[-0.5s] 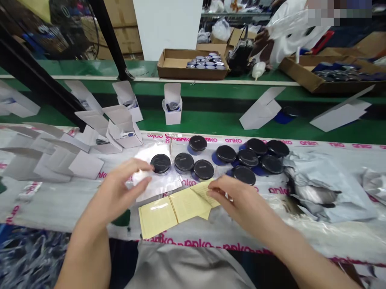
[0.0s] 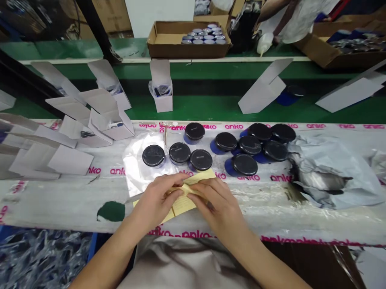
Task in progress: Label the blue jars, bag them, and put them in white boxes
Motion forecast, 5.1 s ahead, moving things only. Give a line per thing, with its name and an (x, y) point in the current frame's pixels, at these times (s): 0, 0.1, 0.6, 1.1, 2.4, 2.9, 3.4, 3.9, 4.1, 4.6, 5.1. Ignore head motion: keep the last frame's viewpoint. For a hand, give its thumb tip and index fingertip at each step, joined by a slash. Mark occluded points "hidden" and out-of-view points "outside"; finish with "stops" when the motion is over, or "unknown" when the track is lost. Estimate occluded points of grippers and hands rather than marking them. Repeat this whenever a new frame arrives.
blue jar with black lid: (153, 156) (153, 156) (153, 156) (153, 156) (161, 170) (155, 172) (154, 172) (154, 172) (155, 173) (168, 182) (185, 196)
yellow label sheets: (179, 199) (179, 200) (180, 197) (180, 198) (171, 205) stops
left hand: (179, 190)/(188, 177) (181, 191)/(190, 182) (182, 192)/(187, 184) (182, 192)/(190, 180) (156, 181)/(163, 150) (158, 184)/(153, 155) (158, 183)/(151, 154) (157, 183)/(151, 156) (157, 183)/(154, 158) (162, 197)/(157, 165) (146, 147)/(143, 145)
right hand: (193, 193)/(191, 189) (191, 191)/(188, 191) (191, 191)/(188, 193) (195, 196)/(187, 197) (174, 176)/(175, 182) (162, 176)/(160, 182) (163, 174)/(160, 180) (164, 173)/(161, 179) (163, 174)/(162, 177) (168, 199)/(164, 164) (177, 203)/(177, 177)

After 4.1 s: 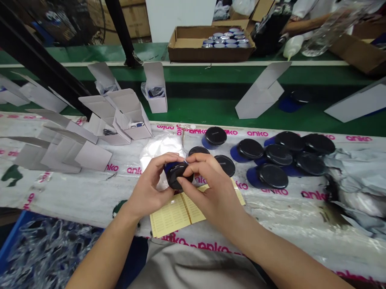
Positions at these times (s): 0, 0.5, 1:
blue jar with black lid: (177, 175) (190, 186) (208, 203)
left hand: (176, 186)/(177, 160) (183, 201)/(183, 168) (164, 147)/(160, 145)
right hand: (185, 177)/(184, 180) (188, 204)/(186, 166) (197, 209)/(199, 181)

